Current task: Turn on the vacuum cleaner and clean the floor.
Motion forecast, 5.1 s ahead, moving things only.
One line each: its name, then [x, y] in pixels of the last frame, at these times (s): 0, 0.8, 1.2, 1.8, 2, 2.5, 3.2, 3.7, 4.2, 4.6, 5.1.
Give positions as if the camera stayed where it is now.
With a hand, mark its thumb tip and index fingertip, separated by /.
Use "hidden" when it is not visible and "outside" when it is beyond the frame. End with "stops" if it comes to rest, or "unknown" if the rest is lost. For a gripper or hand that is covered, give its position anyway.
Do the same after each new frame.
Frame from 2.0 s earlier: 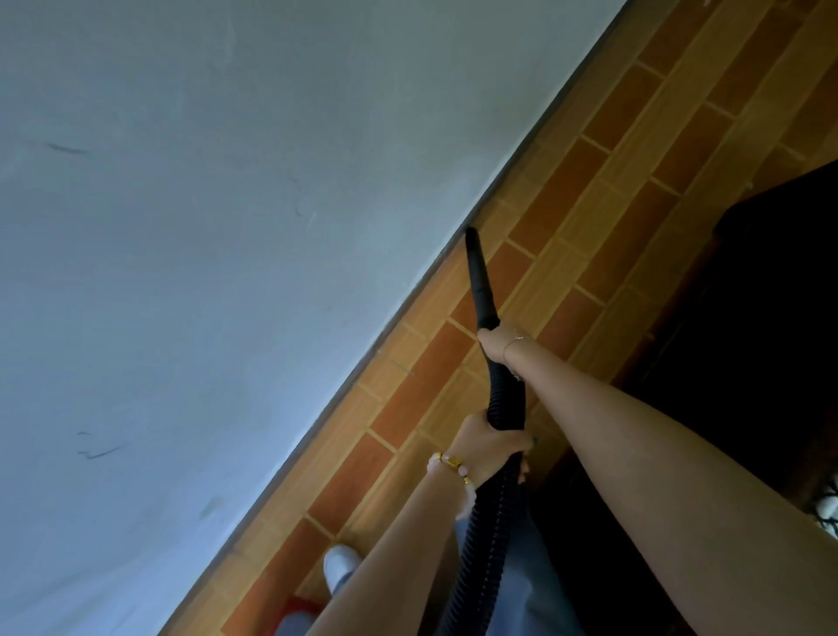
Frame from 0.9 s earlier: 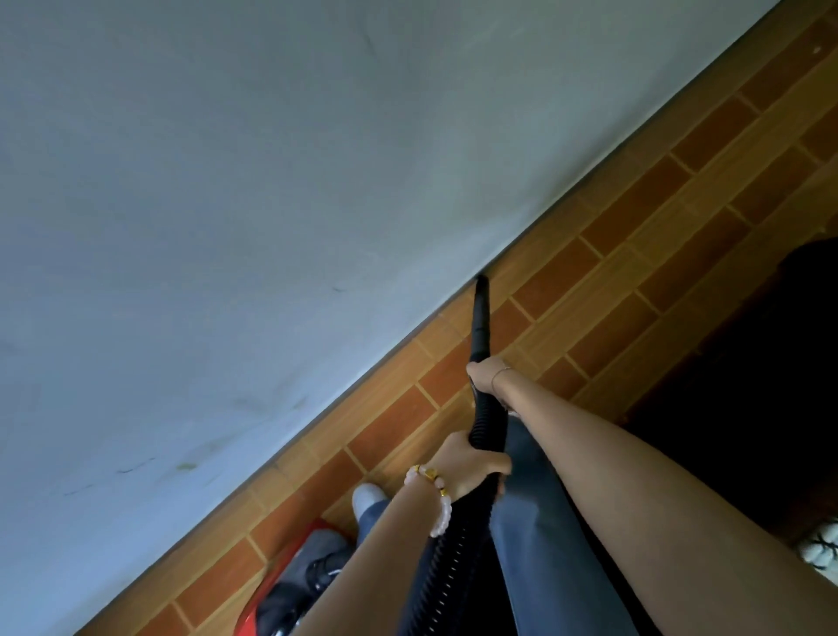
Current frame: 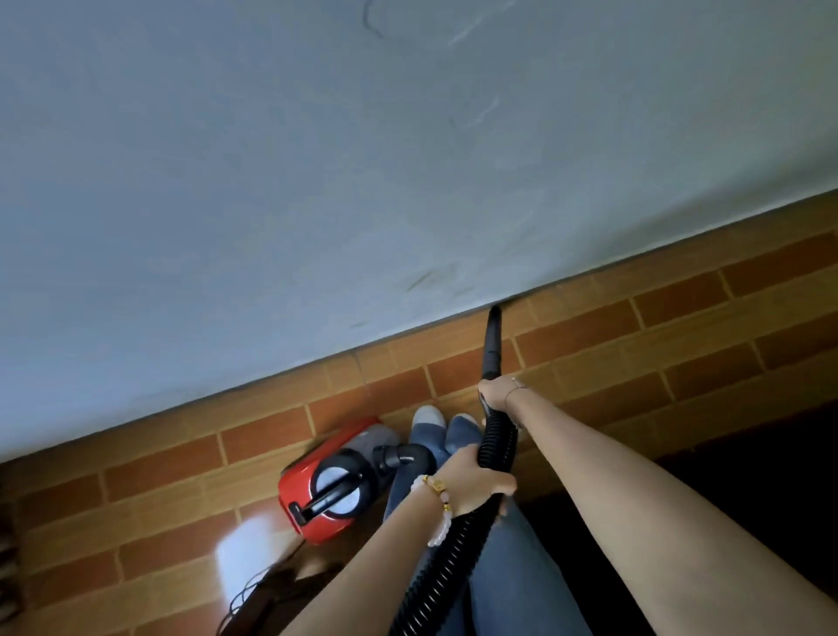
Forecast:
black vacuum hose with crevice nozzle: [498, 441] [396, 486] [320, 512] [206, 561] [191, 563] [192, 555] [141, 576] [42, 613] outside outside outside
left hand: [506, 490]/[503, 480] [404, 536]/[395, 526] [314, 570]/[311, 554] [172, 627]/[177, 606] [148, 635]/[151, 617] [156, 623]/[149, 611] outside outside outside outside outside
right hand: [481, 384]/[489, 391] [375, 424]/[390, 437] [304, 450]/[327, 455] [211, 487]/[235, 490] [202, 486]/[229, 487] [197, 490]/[220, 487] [149, 514]/[172, 511] [61, 540]/[79, 542] [14, 558]/[52, 548] outside/[17, 552] outside

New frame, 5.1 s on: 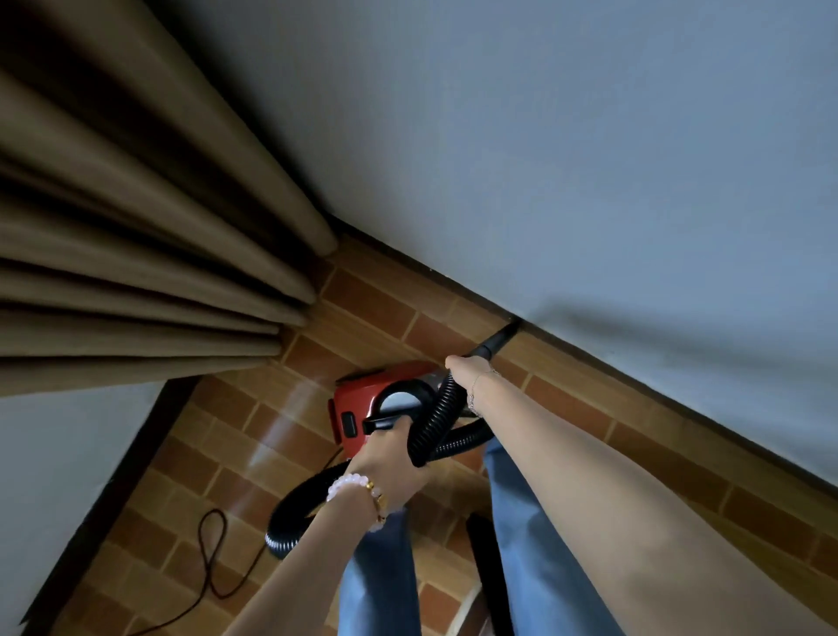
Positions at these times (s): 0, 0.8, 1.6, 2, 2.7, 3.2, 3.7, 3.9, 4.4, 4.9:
black vacuum hose with crevice nozzle: [436, 417] [322, 408] [266, 387] [258, 399] [311, 397] [368, 433] [304, 493] [248, 550] [119, 634] [134, 572]
left hand: [428, 461]/[420, 432] [307, 457]/[308, 448] [260, 429]/[249, 428] [257, 445]/[254, 445] [301, 439]/[302, 435] [357, 482]/[348, 477] [296, 557]/[289, 546] [242, 624]/[239, 610] outside [145, 612]/[133, 616]
right hand: [447, 362]/[457, 373] [331, 357]/[361, 337] [277, 323]/[298, 330] [262, 338]/[286, 326] [320, 335]/[332, 326] [370, 370]/[381, 364] [299, 423]/[309, 416] [235, 480]/[255, 458] [96, 567]/[116, 558] [107, 514]/[130, 501]

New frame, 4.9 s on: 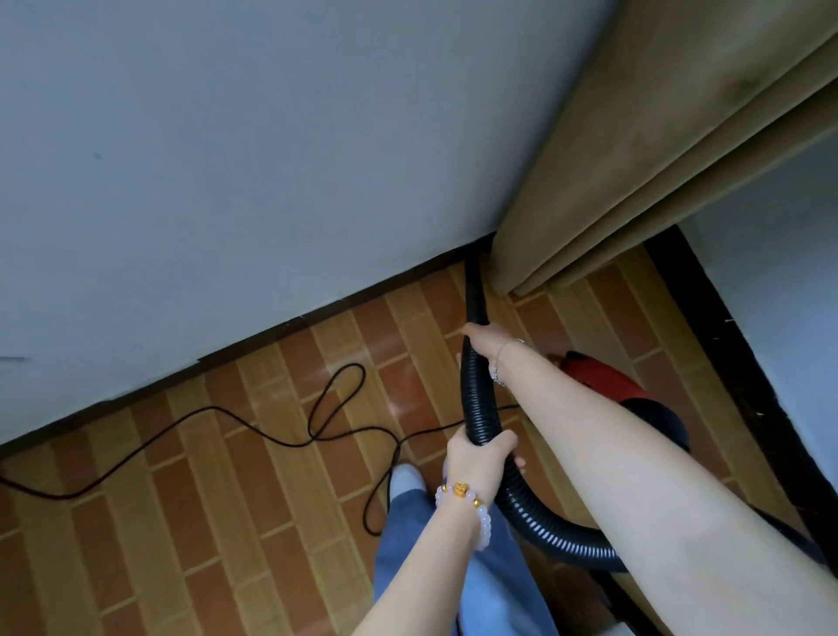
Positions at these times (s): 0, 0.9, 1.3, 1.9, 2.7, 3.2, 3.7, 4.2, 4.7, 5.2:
black vacuum hose with crevice nozzle: [478, 396] [501, 361] [494, 392] [409, 442] [282, 479] [229, 513] [188, 537] [147, 535] [60, 541] outside
left hand: [512, 441]/[498, 436] [536, 400]/[525, 398] [527, 436]/[516, 432] [422, 499]/[414, 495] [257, 550]/[243, 547] [187, 598]/[182, 590] [150, 622]/[149, 611] [93, 627]/[93, 616] outside outside
right hand: [461, 329]/[464, 332] [484, 309]/[488, 310] [470, 339]/[477, 326] [394, 385]/[408, 366] [290, 410]/[320, 393] [241, 440]/[265, 424] [199, 459]/[223, 433] [168, 458]/[207, 430] [95, 455]/[133, 439] [49, 490]/[77, 472]

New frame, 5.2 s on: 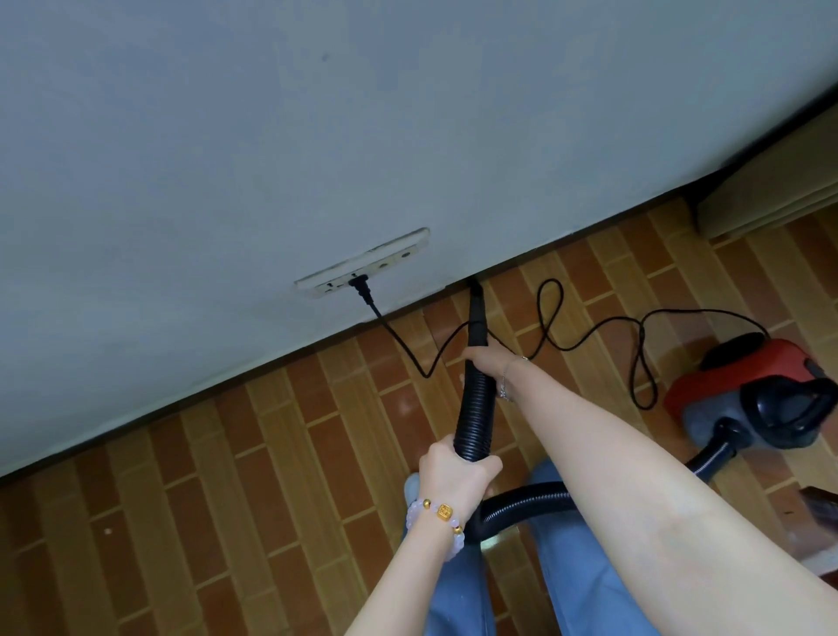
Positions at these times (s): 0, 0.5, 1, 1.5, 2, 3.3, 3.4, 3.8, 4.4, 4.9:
black vacuum hose with crevice nozzle: [475, 414] [423, 458] [447, 471] [416, 486] [365, 493] outside outside [358, 533] [355, 505] [300, 531]
left hand: [494, 466]/[484, 463] [433, 513]/[428, 507] [462, 525]/[455, 520] [423, 546]/[420, 536] [349, 560]/[344, 553] outside outside [344, 609]/[344, 595] [340, 572]/[341, 559] [274, 611]/[277, 596]
right hand: [460, 357]/[465, 348] [412, 394]/[426, 373] [421, 404]/[428, 388] [398, 418]/[414, 389] [360, 422]/[378, 409] [351, 563]/[370, 535] [349, 540]/[366, 511] [364, 445]/[377, 434] [354, 433]/[373, 419] [302, 454]/[327, 433]

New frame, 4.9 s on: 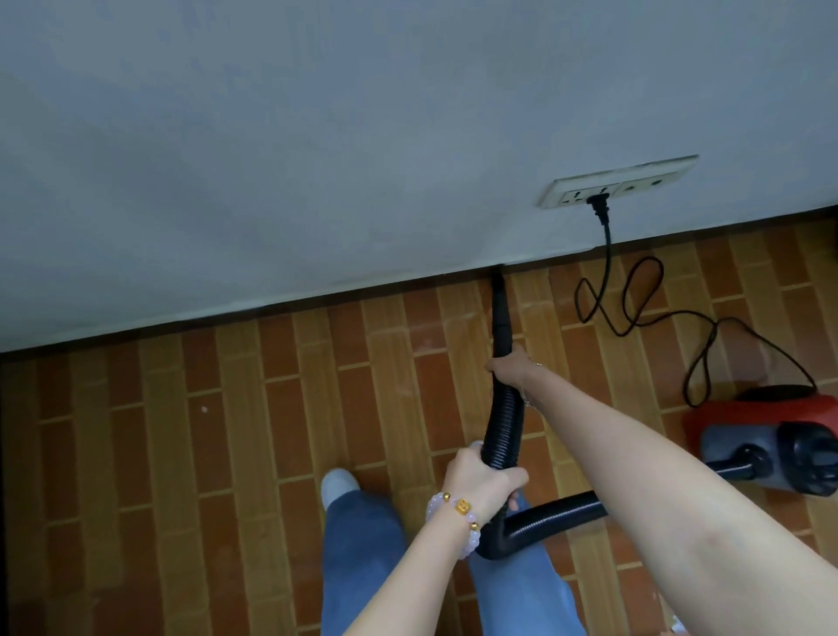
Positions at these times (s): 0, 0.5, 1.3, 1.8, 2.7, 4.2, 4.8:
black vacuum hose with crevice nozzle: [504, 425] [394, 434] [278, 460] [291, 443] [210, 457] outside [58, 495]
red canister vacuum cleaner: [769, 441] [769, 441] [361, 507] [381, 468] [297, 476] hidden [366, 491]
left hand: [521, 480]/[511, 470] [385, 487]/[378, 481] [251, 520]/[246, 515] [272, 499]/[265, 495] [176, 515]/[161, 517] outside [9, 567]/outside
right hand: [490, 360]/[504, 348] [399, 371]/[417, 365] [282, 393]/[307, 389] [290, 378]/[302, 386] [229, 392]/[244, 384] outside/[43, 427] [72, 434]/[96, 424]

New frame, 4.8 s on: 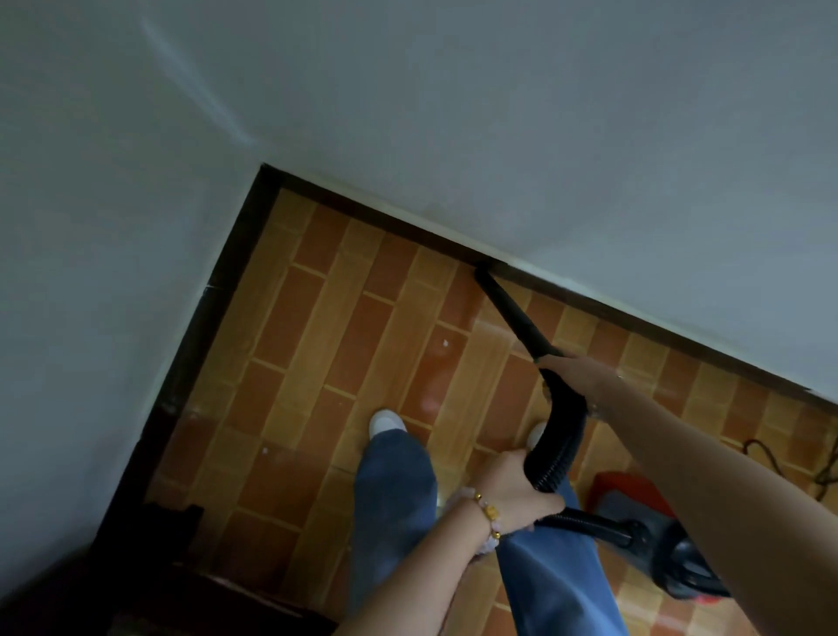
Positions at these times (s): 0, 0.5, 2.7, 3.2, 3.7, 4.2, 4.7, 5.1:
black vacuum hose with crevice nozzle: [560, 435] [676, 424] [395, 310] [332, 292] [392, 347] [489, 437] [637, 530] [766, 612]
red canister vacuum cleaner: [655, 538] [627, 500] stops
left hand: [557, 498]/[543, 492] [710, 485]/[692, 479] [423, 351]/[416, 356] [359, 333]/[349, 334] [394, 395]/[384, 397] [507, 508]/[491, 506] [698, 622]/[666, 610] outside
right hand: [535, 366]/[533, 360] [611, 356]/[606, 353] unknown

